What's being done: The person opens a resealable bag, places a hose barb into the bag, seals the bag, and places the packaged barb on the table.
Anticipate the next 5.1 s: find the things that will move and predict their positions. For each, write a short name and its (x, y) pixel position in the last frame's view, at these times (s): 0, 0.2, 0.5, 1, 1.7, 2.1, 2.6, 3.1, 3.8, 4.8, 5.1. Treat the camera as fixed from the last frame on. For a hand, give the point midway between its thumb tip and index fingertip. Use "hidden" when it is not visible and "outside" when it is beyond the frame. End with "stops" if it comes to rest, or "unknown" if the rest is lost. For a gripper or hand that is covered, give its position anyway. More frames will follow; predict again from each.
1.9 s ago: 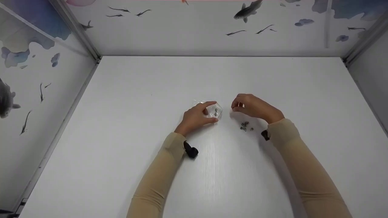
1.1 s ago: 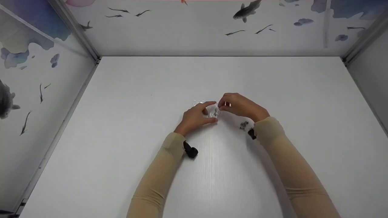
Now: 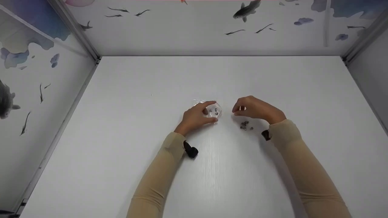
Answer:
small metal hose barb: (245, 122) (245, 122) (245, 122) (244, 123) (240, 118) (235, 114) (227, 111) (219, 108) hidden hidden hidden
right hand: (237, 116) (242, 118) (246, 122) (247, 124) (243, 120) (238, 116) (231, 112) (222, 110) (223, 109) (245, 119) (249, 122)

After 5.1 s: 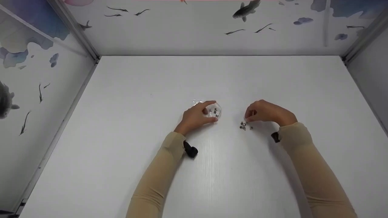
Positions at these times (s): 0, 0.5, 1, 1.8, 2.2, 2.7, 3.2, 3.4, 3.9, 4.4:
small metal hose barb: (247, 122) (247, 122) (245, 120) (229, 109) (220, 107) (219, 107) hidden hidden hidden hidden
right hand: (249, 122) (250, 123) (249, 122) (233, 111) (224, 109) (223, 109) (231, 116) (235, 119) (243, 124) (243, 124)

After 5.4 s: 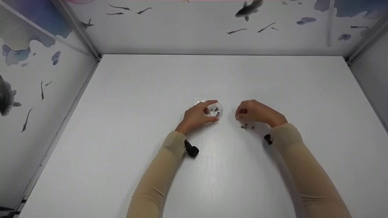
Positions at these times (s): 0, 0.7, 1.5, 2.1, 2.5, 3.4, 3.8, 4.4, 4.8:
small metal hose barb: (236, 117) (223, 108) (220, 107) hidden hidden hidden hidden hidden hidden
small metal hose barb: (246, 125) (246, 125) (246, 125) (246, 125) (246, 125) (244, 125) (243, 124) (241, 119) (235, 113)
right hand: (239, 119) (226, 110) (224, 109) (235, 116) (243, 120) (247, 127) (246, 125) (244, 121) (238, 115)

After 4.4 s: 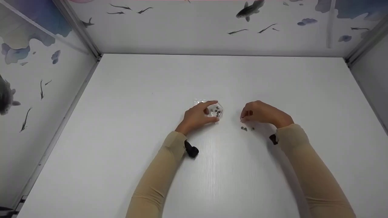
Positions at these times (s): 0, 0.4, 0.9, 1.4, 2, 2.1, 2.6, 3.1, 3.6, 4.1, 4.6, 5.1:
small metal hose barb: (241, 119) (235, 113) (226, 108) (221, 108) hidden hidden hidden hidden hidden hidden hidden hidden
small metal hose barb: (242, 128) (242, 128) (242, 128) (242, 128) (242, 128) (242, 128) (242, 128) (242, 128) (242, 128) (241, 127) (235, 120) (226, 112)
right hand: (244, 122) (239, 115) (229, 110) (224, 109) (228, 113) (231, 115) (241, 122) (245, 129) (245, 129) (244, 127) (238, 121) (230, 113)

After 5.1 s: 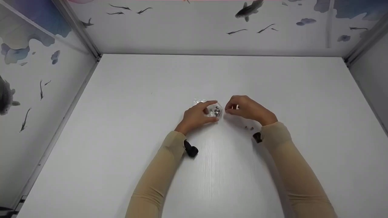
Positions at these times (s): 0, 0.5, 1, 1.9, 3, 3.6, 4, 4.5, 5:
small metal hose barb: (226, 111) (219, 108) (218, 108) hidden hidden hidden hidden hidden hidden
small metal hose barb: (246, 127) (246, 127) (246, 127) (246, 127) (246, 127) (244, 126) (239, 122) (228, 113) (220, 108)
right hand: (229, 113) (222, 110) (221, 110) (241, 122) (248, 129) (247, 127) (243, 124) (231, 114) (223, 110)

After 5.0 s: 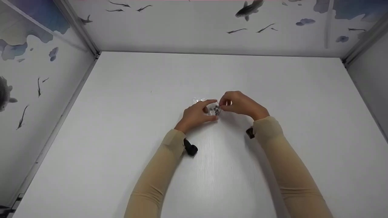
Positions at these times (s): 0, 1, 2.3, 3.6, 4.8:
small metal hose barb: (251, 127) (251, 127) (251, 127) (247, 124) (230, 111)
right hand: (223, 109) (228, 111) (253, 128) (250, 126) (233, 113)

